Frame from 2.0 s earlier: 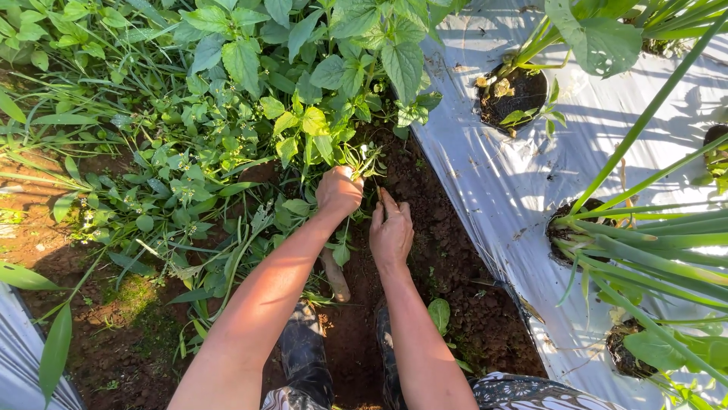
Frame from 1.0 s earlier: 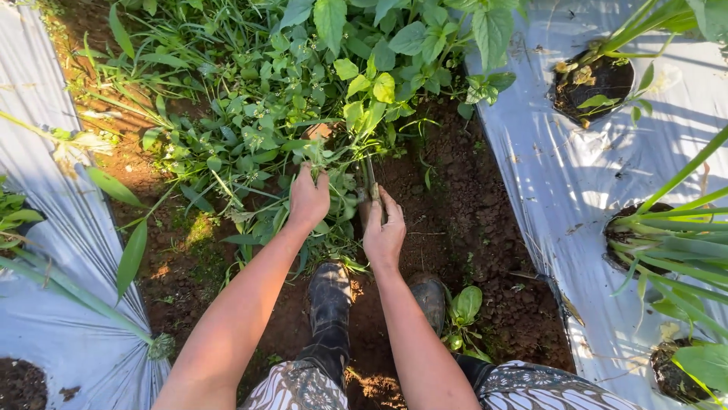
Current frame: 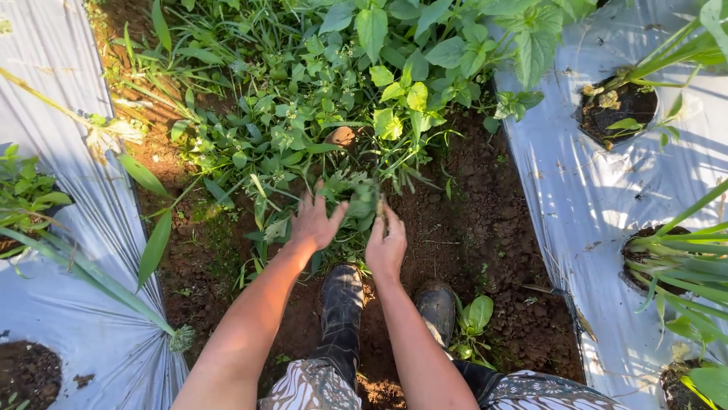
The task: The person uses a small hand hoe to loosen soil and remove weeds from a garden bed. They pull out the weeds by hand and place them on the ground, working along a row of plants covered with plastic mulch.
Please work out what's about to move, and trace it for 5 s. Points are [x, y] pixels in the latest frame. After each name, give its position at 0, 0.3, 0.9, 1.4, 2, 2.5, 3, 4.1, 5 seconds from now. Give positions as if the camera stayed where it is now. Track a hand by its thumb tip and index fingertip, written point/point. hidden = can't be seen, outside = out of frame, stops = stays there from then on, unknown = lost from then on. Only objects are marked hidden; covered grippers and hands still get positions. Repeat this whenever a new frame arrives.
small knife with a pale handle: [380, 203] [382, 205] [371, 205] [409, 205] [415, 206] [394, 199] [400, 197] [404, 175] [402, 173]
small hand hoe with a wooden handle: [364, 188] [364, 188] [364, 188] [364, 188] [364, 188] [375, 203] [357, 197] [364, 195] [364, 195]
bunch of leafy weeds: [345, 199] [346, 202] [313, 209] [322, 222] [291, 211] stops
left hand: [346, 201]/[321, 183] [352, 248]/[347, 214] [313, 240]/[313, 212] [344, 229]/[336, 224] [389, 198]/[387, 183] [385, 196]/[371, 186] [370, 194]/[351, 190] [378, 164]/[389, 157] [371, 157]/[372, 158]
right hand: [377, 221]/[379, 207] [383, 222]/[387, 207] [372, 226]/[375, 211] [409, 220]/[413, 207] [417, 223]/[419, 212] [398, 210]/[398, 200] [404, 214]/[405, 202] [410, 189]/[411, 177] [407, 184]/[412, 177]

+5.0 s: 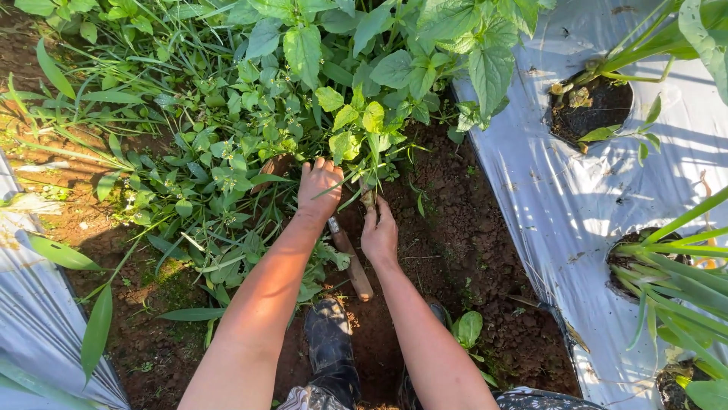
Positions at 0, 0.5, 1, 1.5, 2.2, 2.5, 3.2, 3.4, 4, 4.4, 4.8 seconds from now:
small knife with a pale handle: [369, 196] [362, 194] [362, 192] [360, 188] [340, 215] [317, 240] [308, 250] [307, 248] [303, 238] [354, 216] [409, 211]
bunch of weeds with thin stems: [332, 166] [331, 166] [330, 166] [331, 166] [316, 184] [282, 213] [280, 236] [277, 237] [282, 253] [270, 258] [270, 258]
left hand: [334, 180]/[335, 180] [332, 180]/[335, 183] [333, 182]/[334, 184] [331, 180]/[334, 184] [298, 201]/[303, 198] [263, 229]/[264, 219] [253, 262]/[251, 273] [251, 251]/[245, 235] [289, 261]/[283, 231] [327, 228]/[327, 223] [354, 205]/[347, 191]
right hand: [375, 209]/[380, 197] [367, 206]/[371, 189] [364, 200]/[369, 188] [360, 197]/[366, 188] [349, 232]/[349, 213] [326, 252]/[324, 238] [318, 268]/[319, 253] [314, 266]/[316, 252] [307, 258]/[309, 245] [357, 234]/[362, 224] [406, 236]/[411, 221]

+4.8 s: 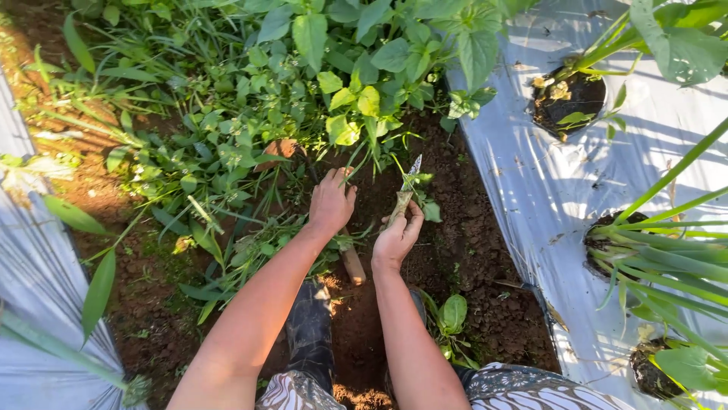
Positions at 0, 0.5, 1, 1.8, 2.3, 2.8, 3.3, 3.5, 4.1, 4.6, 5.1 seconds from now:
small knife with a pale handle: [405, 194] [395, 195] [392, 194] [391, 189] [394, 187] [392, 181] [391, 183] [391, 181] [388, 180] [344, 197] [347, 198]
tuft of grassy weeds: [358, 159] [373, 150] [361, 160] [353, 167] [350, 167] [350, 169] [349, 172] [349, 171] [343, 175] [315, 186] [261, 222]
left hand: [353, 186]/[347, 174] [392, 158]/[376, 163] [358, 162]/[360, 149] [353, 174]/[360, 166] [349, 174]/[357, 167] [349, 176]/[358, 171] [346, 176]/[352, 172] [348, 177]/[351, 175] [343, 177]/[346, 177] [317, 191]/[323, 184] [255, 227]/[255, 221]
right hand: [401, 216]/[407, 203] [396, 214]/[400, 202] [396, 214]/[400, 201] [395, 203]/[399, 190] [397, 202]/[401, 188] [394, 191]/[396, 176] [394, 195]/[397, 181] [393, 191]/[395, 175] [391, 188]/[393, 172] [349, 213]/[348, 195] [351, 216]/[354, 200]

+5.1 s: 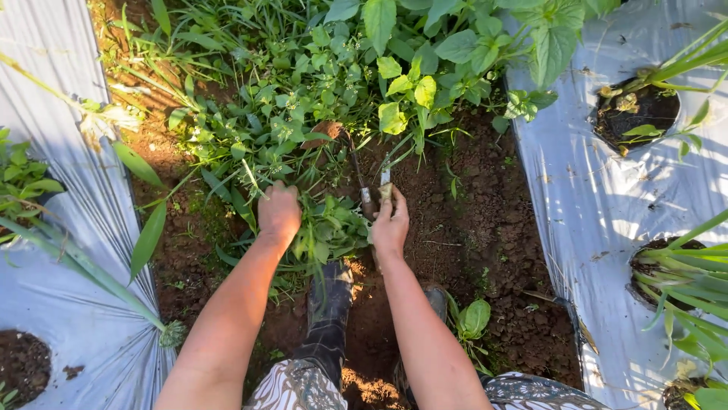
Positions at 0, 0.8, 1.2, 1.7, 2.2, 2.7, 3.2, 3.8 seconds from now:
small knife with a pale handle: [386, 186] [403, 162] [399, 160] [399, 154] [399, 149] [397, 151] [356, 175] [318, 224]
handful of grass and weeds: hidden [363, 136] [375, 132] [370, 131] [369, 135] [363, 135] [334, 151] [291, 209]
left hand: [292, 203]/[293, 198] [371, 154]/[373, 149] [382, 152]/[387, 141] [380, 140]/[372, 144] [372, 158]/[368, 147] [367, 146]/[367, 144] [329, 168]/[330, 165] [290, 222]/[291, 228]
right hand: [388, 204]/[392, 189] [406, 173]/[411, 164] [404, 176]/[405, 165] [401, 174]/[405, 159] [400, 169]/[403, 154] [400, 167]/[402, 154] [361, 189]/[363, 172] [323, 237]/[324, 220]

